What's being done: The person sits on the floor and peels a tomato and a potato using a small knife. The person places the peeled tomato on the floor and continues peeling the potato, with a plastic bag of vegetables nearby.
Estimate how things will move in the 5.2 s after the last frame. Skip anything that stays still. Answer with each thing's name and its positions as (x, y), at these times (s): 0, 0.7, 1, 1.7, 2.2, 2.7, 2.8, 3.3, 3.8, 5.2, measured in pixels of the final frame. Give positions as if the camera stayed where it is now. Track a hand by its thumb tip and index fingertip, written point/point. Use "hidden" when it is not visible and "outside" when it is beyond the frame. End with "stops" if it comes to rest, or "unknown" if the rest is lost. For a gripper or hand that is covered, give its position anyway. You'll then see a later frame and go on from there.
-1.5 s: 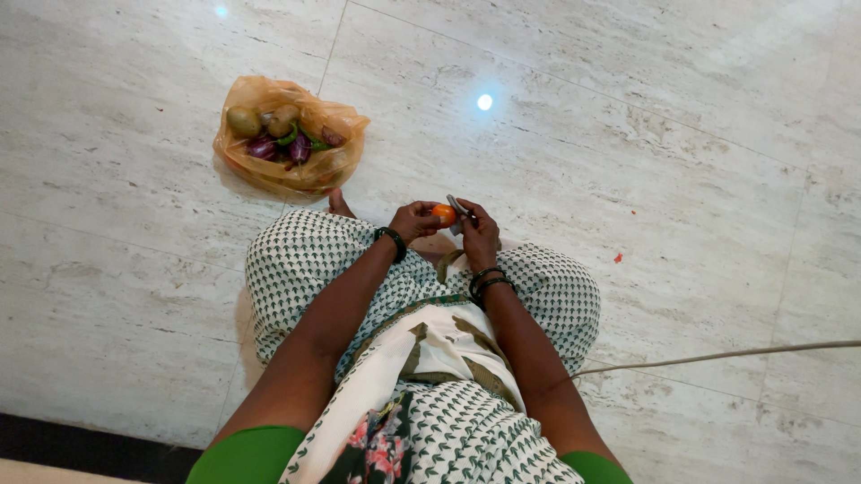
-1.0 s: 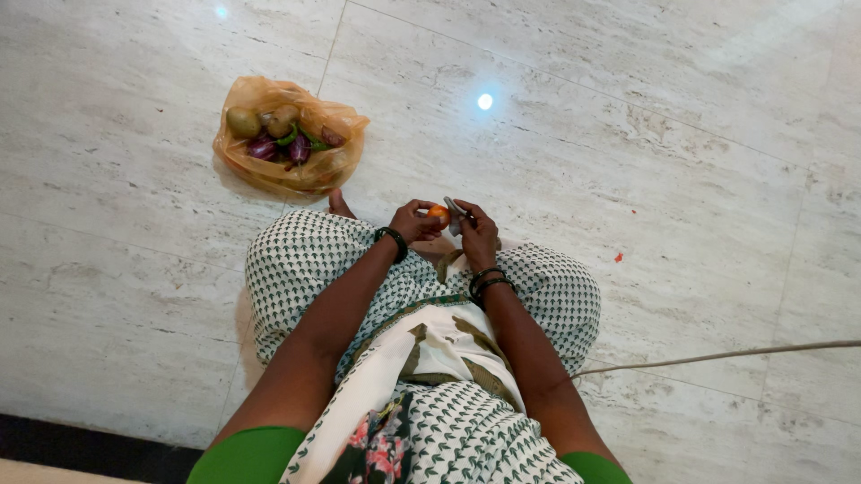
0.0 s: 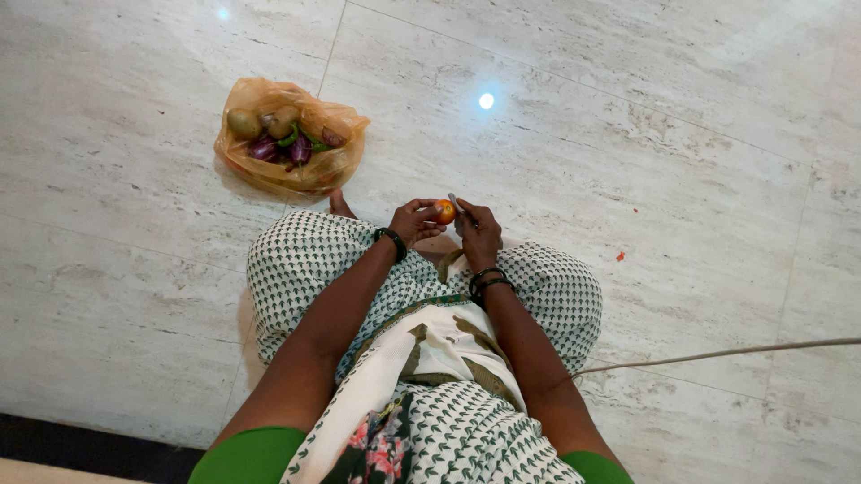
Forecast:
red tomato: (444, 211) (441, 211) (436, 212) (437, 215) (434, 211) (431, 207) (434, 207) (433, 214) (423, 189) (428, 145)
left hand: (438, 206)/(436, 203) (436, 208)/(438, 202) (434, 211)/(433, 202) (436, 209)/(433, 205) (432, 206)/(424, 204) (431, 208)/(427, 202) (431, 206)/(428, 204) (431, 213)/(428, 206) (429, 196)/(416, 180) (345, 162)/(341, 161)
right hand: (462, 213)/(459, 199) (459, 213)/(457, 197) (455, 216)/(451, 200) (454, 217)/(451, 202) (451, 221)/(447, 205) (447, 221)/(443, 206) (450, 220)/(446, 204) (450, 218)/(448, 204) (453, 213)/(455, 200) (460, 214)/(461, 201)

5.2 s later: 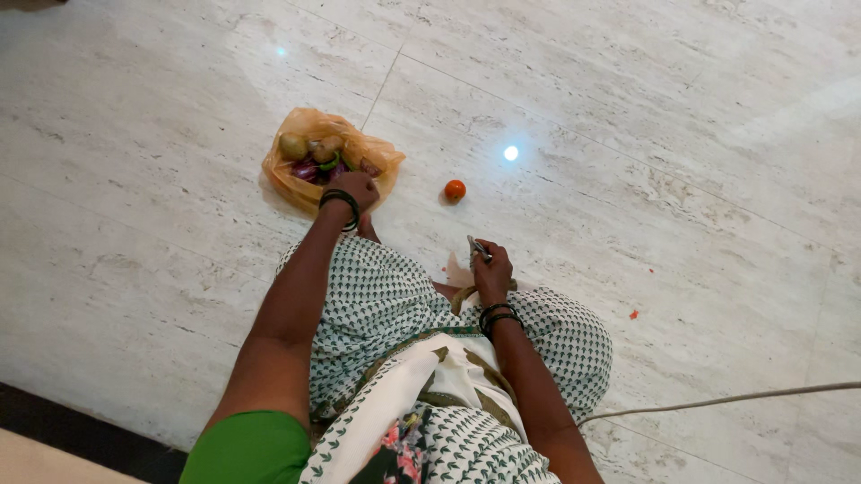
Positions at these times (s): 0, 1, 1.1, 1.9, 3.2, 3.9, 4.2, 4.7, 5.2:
greenish-brown potato: (292, 147) hidden hidden (340, 135) (447, 251) (447, 251) (451, 251) stops
small metal knife: (478, 247) (471, 239) (472, 239) (474, 244) (455, 243) (456, 244) (462, 244) stops
left hand: (374, 192)/(369, 191) (310, 152)/(296, 113) (305, 148)/(290, 113) (356, 136)/(333, 130) (449, 238)/(459, 248) (445, 233)/(459, 249) (447, 236)/(459, 253) (455, 249)/(458, 255) (451, 244)/(458, 252)
right hand: (477, 253)/(479, 241) (472, 246)/(473, 234) (472, 246)/(473, 235) (475, 249)/(478, 238) (465, 258)/(458, 240) (464, 258)/(457, 240) (466, 254)/(463, 235) (467, 255)/(463, 238) (470, 260)/(466, 242)

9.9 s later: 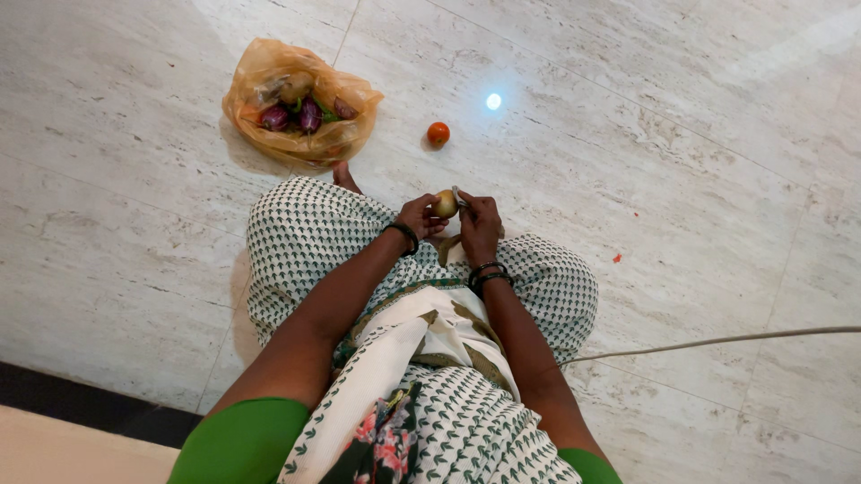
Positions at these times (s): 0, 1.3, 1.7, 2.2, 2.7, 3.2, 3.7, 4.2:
small metal knife: (457, 198) (458, 197) (452, 197) (433, 201) (444, 200) (455, 200) (455, 199) (442, 199)
left hand: (435, 196)/(441, 202) (448, 209)/(449, 207) (436, 193)/(445, 203) (427, 190)/(437, 200) (434, 196)/(442, 201) (438, 197)/(443, 204) (434, 193)/(439, 199) (428, 191)/(437, 197)
right hand: (462, 208)/(459, 188) (465, 207)/(461, 188) (459, 211)/(455, 191) (433, 232)/(436, 206) (457, 212)/(449, 197) (461, 207)/(458, 194) (459, 208)/(456, 191) (453, 211)/(448, 197)

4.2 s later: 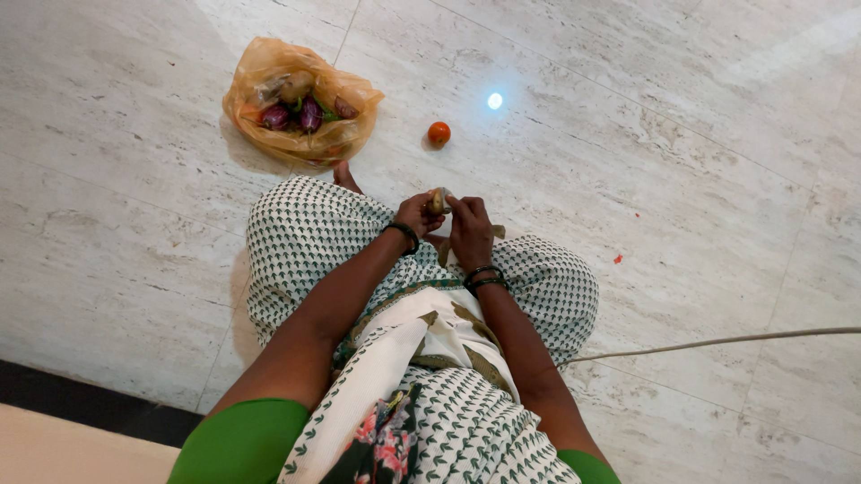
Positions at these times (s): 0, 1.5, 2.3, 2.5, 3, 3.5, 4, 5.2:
small metal knife: (444, 199) (461, 198) (446, 202) (440, 203) (438, 204) (446, 200) (461, 197) (441, 203)

